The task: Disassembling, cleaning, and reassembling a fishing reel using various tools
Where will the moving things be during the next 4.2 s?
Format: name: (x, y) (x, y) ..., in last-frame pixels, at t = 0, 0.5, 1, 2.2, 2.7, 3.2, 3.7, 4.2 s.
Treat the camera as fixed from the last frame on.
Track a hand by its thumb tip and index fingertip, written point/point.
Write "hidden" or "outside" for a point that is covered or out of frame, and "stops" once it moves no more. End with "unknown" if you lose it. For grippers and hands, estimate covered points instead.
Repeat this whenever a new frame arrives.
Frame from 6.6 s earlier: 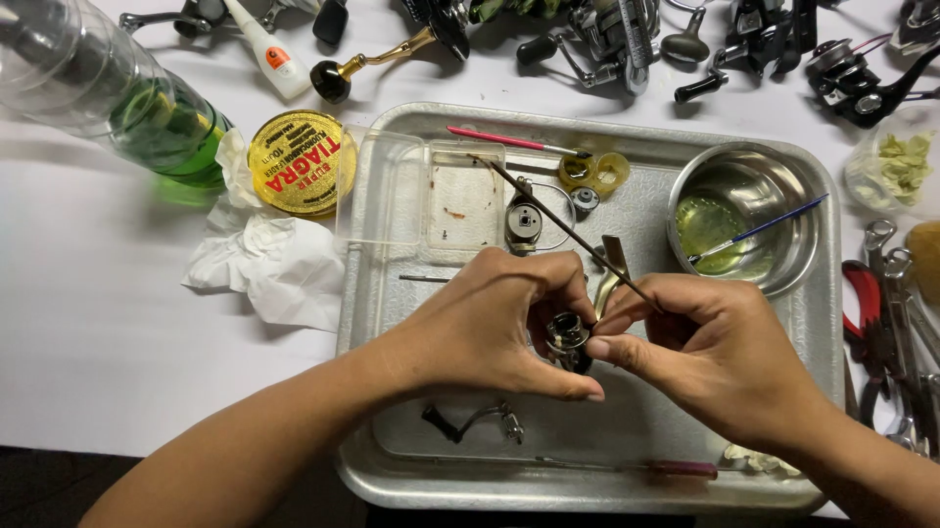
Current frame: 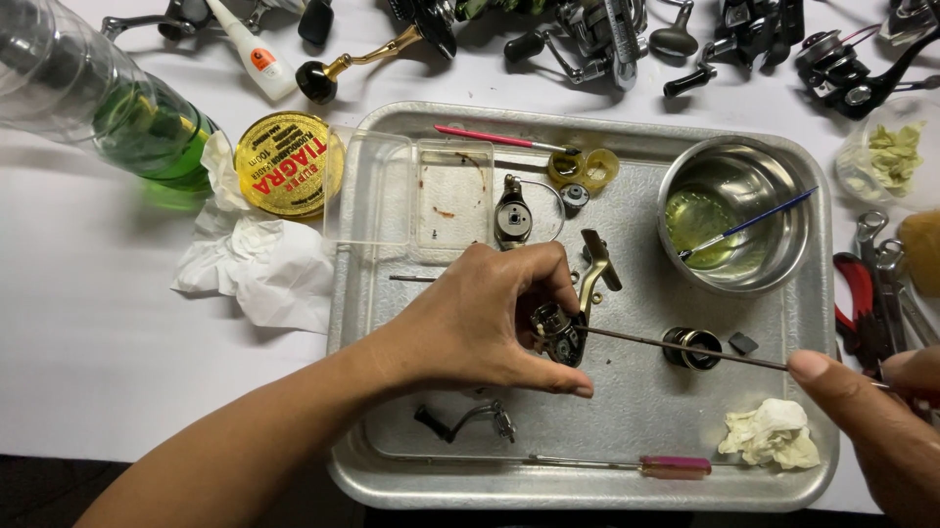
long screwdriver with red handle: hidden (756, 399) (766, 407) (779, 355) (767, 365) (761, 363) (765, 356) hidden
left hand: (588, 391)/(565, 314) (589, 392)/(563, 317) (591, 393)/(564, 317) (586, 386)/(562, 311) (588, 385)/(549, 304) stops

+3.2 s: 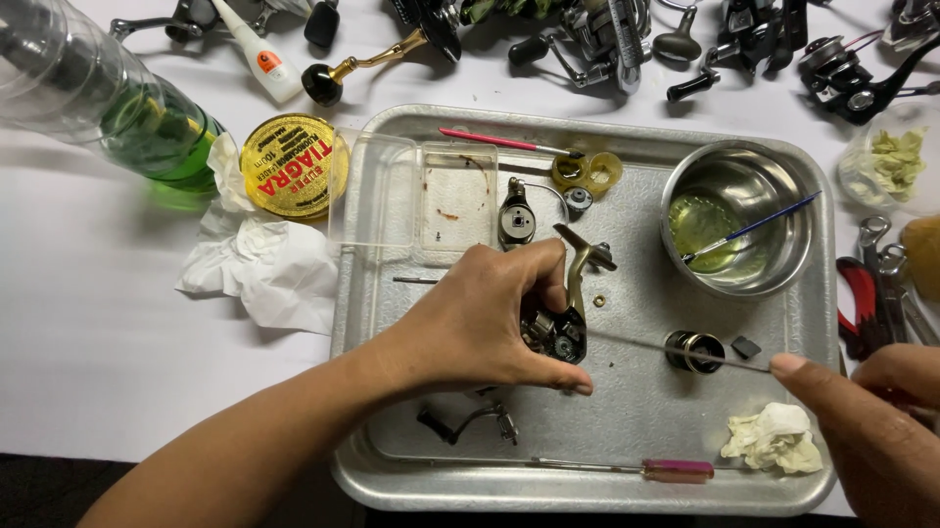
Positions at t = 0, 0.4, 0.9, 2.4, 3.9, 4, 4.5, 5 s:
black fishing reel body with gold stem: (562, 320) (563, 316) (561, 317) (579, 259) (551, 289) (559, 304) (559, 327) (562, 325)
long screwdriver with red handle: (764, 368) (767, 360) hidden (732, 386) (731, 314) (701, 318) (576, 307) (575, 315)
left hand: (589, 390)/(549, 309) (589, 386)/(551, 306) (586, 382)/(548, 306) (599, 305)/(576, 239) (566, 333)/(563, 268) (569, 355)/(569, 288) (571, 375)/(559, 310) (569, 370)/(560, 307)
right hand: (804, 419)/(789, 350) (826, 379)/(808, 344) unknown

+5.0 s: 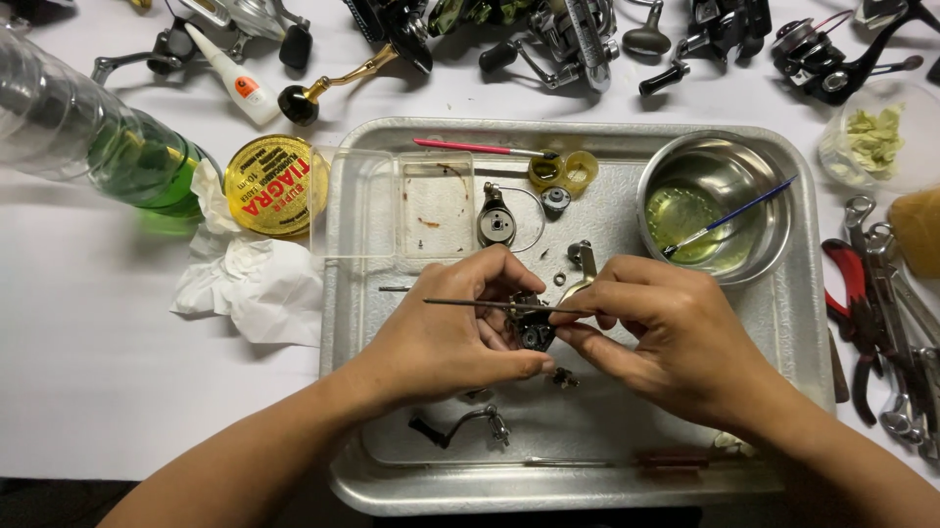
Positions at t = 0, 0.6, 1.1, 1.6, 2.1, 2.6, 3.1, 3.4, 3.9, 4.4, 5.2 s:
black fishing reel body with gold stem: (538, 320) (540, 293) (563, 302) (553, 296) (530, 284) (535, 296) (540, 309) (542, 312) (543, 314) stops
long screwdriver with red handle: (549, 309) (686, 228) (598, 241) (603, 248) (663, 226) (648, 235) (638, 247) (628, 256) (635, 253) (641, 259) (649, 255)
left hand: (547, 363)/(535, 302) (556, 343)/(535, 279) (552, 322)/(577, 315) (555, 326)/(556, 296) (556, 333)/(513, 268) (559, 350)/(520, 284) (562, 362)/(530, 296) (568, 372)/(533, 301) (569, 378)/(536, 304) (568, 384)/(549, 316) (566, 382)/(536, 311)
right hand: (564, 329)/(556, 317) (634, 278)/(619, 285) (564, 314)/(541, 309) (555, 323)/(543, 320) (596, 291)/(589, 288) (574, 321)/(567, 304) (569, 327)/(563, 320) (561, 333)/(554, 323) (559, 335)/(560, 323) (562, 340)/(570, 334) (565, 343)/(565, 325)

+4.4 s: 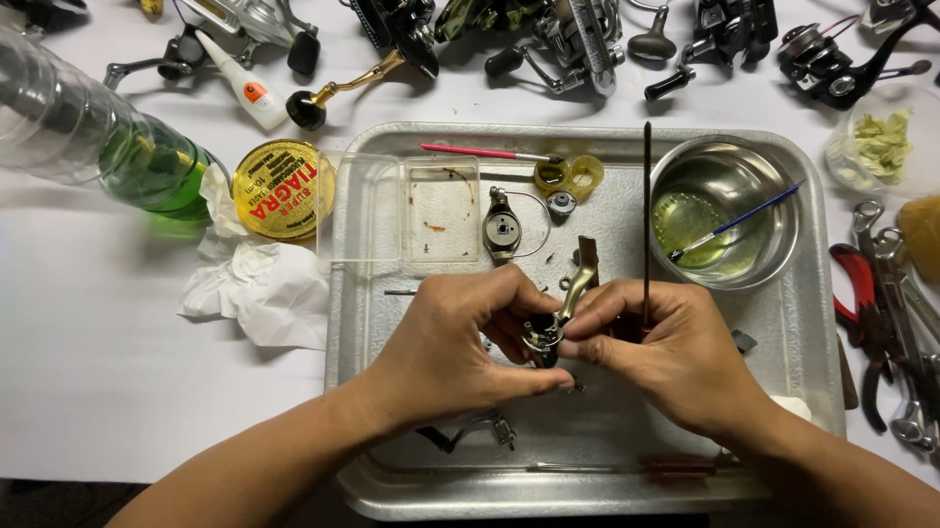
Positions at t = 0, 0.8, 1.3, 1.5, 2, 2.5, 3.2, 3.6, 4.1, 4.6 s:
black fishing reel body with gold stem: (549, 327) (549, 325) (543, 312) stops
long screwdriver with red handle: (646, 264) (654, 260) (777, 204) (730, 270) (776, 346) (766, 368) (760, 369) (757, 370) (762, 369) (767, 369)
left hand: (572, 389)/(553, 321) (571, 388)/(541, 316) (565, 372)/(530, 300) stops
right hand: (567, 345)/(575, 339) (570, 348)/(569, 330) (735, 284)/(682, 281) (809, 334)/(789, 298) (879, 384)/(872, 351) (876, 408)/(865, 368) (864, 451)/(846, 384) (853, 412)/(845, 367) unknown

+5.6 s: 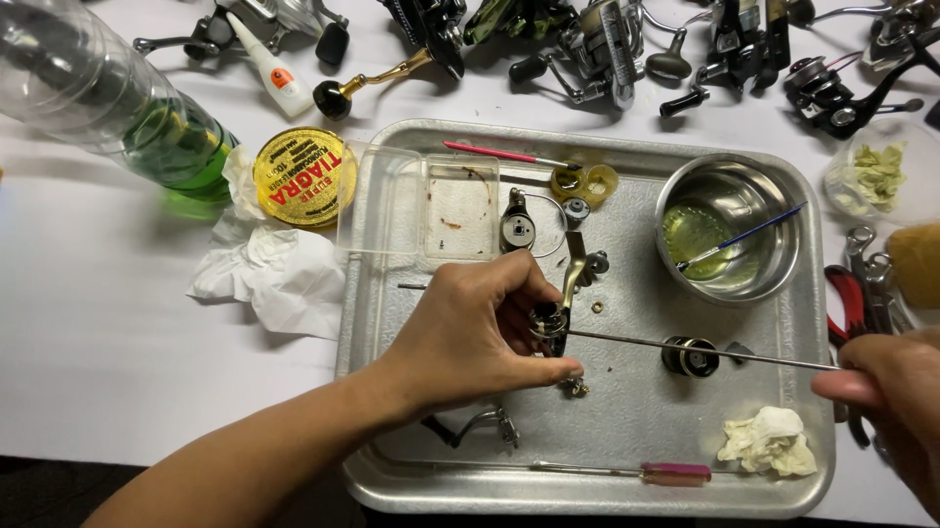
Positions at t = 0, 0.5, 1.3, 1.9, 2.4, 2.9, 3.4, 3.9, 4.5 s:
black fishing reel body with gold stem: (555, 314) (554, 309) (551, 308) (556, 312) (556, 314) (558, 319) (560, 323) (545, 280) (560, 297)
long screwdriver with red handle: (752, 356) (740, 349) (738, 343) (741, 351) (739, 349) (731, 366) (725, 377) (719, 371) (639, 433)
left hand: (577, 373)/(551, 311) (577, 366)/(550, 304) (577, 366)/(550, 304) (577, 371)/(554, 309) (578, 369)/(553, 310) (579, 368)/(557, 315) (583, 367)/(548, 329) (574, 334)/(536, 270) (578, 353)/(552, 285)
right hand: (835, 385)/(841, 356) (800, 380)/(823, 340) (797, 371)/(818, 340) (801, 364)/(814, 359) (793, 379)/(809, 342) (785, 392)/(762, 347) (768, 396)/(744, 366) (783, 388)/(752, 370) (685, 449)/(672, 422)

